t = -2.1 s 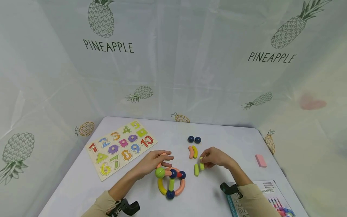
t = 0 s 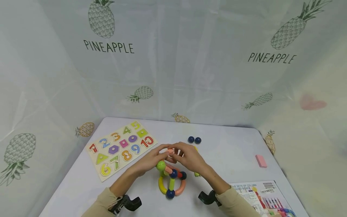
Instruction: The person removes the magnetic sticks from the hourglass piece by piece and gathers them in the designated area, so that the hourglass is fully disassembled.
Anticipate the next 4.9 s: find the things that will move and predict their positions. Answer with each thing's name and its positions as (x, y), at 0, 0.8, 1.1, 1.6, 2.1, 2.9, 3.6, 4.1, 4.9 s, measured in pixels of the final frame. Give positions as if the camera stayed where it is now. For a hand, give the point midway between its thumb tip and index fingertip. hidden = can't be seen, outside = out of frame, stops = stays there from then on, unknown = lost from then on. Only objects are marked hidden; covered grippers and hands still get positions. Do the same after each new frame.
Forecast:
pink curved magnetic stick: (171, 151) (175, 152) (173, 156) (174, 156) (186, 150) (201, 151) stops
green magnetic ball: (161, 165) (164, 154) (165, 154) (167, 154) (164, 154) (164, 154) (166, 154) (168, 153) (170, 153)
left hand: (172, 150) (171, 156) (172, 157) (171, 156) (169, 157) (168, 157) (171, 159) (173, 156) (174, 156)
right hand: (170, 155) (179, 157) (174, 160) (172, 160) (184, 148) (202, 148) (201, 149) (183, 148) (168, 157)

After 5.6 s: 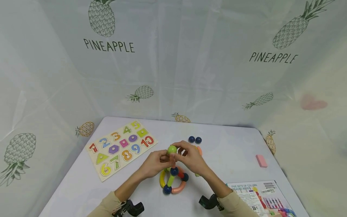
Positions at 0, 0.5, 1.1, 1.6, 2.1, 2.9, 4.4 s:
green magnetic ball: (172, 149) (185, 140) (205, 140) stops
left hand: (175, 164) (176, 165) (176, 165) (176, 165) (176, 164) (176, 166) (177, 176)
right hand: (172, 152) (185, 142) (205, 141) (207, 142) (206, 142) (208, 140) (172, 162)

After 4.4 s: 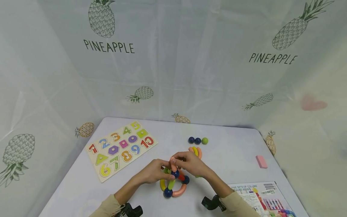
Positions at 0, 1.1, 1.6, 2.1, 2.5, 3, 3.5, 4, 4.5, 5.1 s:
short pink magnetic stick: (173, 165) (200, 162) (205, 169) stops
dark blue magnetic ball: (176, 174) (176, 174) (176, 174) (176, 174) (176, 174) (174, 174) (174, 173) (175, 171) (176, 169) (179, 164)
right hand: (172, 163) (201, 161) (205, 166) (199, 158) (179, 173) (175, 180) (175, 179) (176, 177) (176, 175) (180, 169)

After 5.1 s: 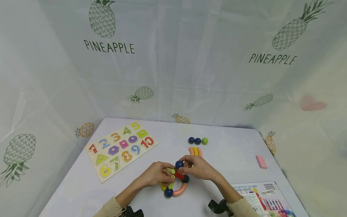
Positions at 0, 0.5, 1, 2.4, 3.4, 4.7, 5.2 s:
dark blue magnetic ball: (179, 165) (204, 143) (214, 142) (211, 141) stops
short red magnetic stick: (179, 175) (179, 175) (179, 175) (179, 175) (180, 171) (209, 165) (209, 166)
right hand: (180, 169) (205, 145) (217, 144) (185, 169) (180, 175) (210, 166) (192, 169)

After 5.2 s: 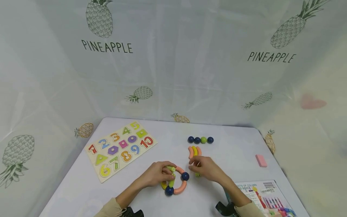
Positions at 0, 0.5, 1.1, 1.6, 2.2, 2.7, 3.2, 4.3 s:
short green magnetic stick: (171, 183) (172, 181) (171, 180) (178, 170) (178, 170) (179, 169) (179, 168) (207, 153)
short green magnetic stick: (171, 169) (168, 168) (167, 167) (165, 173) (168, 174) stops
left hand: (176, 176) (174, 173) (170, 172) (168, 178) (170, 179) (170, 181) stops
right hand: (191, 169) (173, 180) (171, 182) (177, 174) (176, 173) (178, 174) (178, 173) (207, 153)

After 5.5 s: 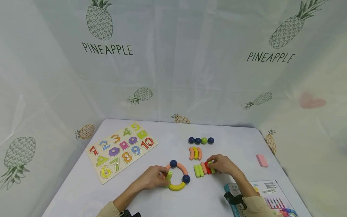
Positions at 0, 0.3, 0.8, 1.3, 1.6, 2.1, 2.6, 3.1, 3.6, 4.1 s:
short green magnetic stick: (169, 176) (169, 176) (170, 176) (170, 177) (171, 176) (171, 178) (191, 162) (213, 160) (215, 168) (213, 171)
right hand: (209, 167) (204, 163) (179, 175) (169, 181) (170, 178) (170, 180) (190, 162) (213, 158) (215, 166) (213, 167)

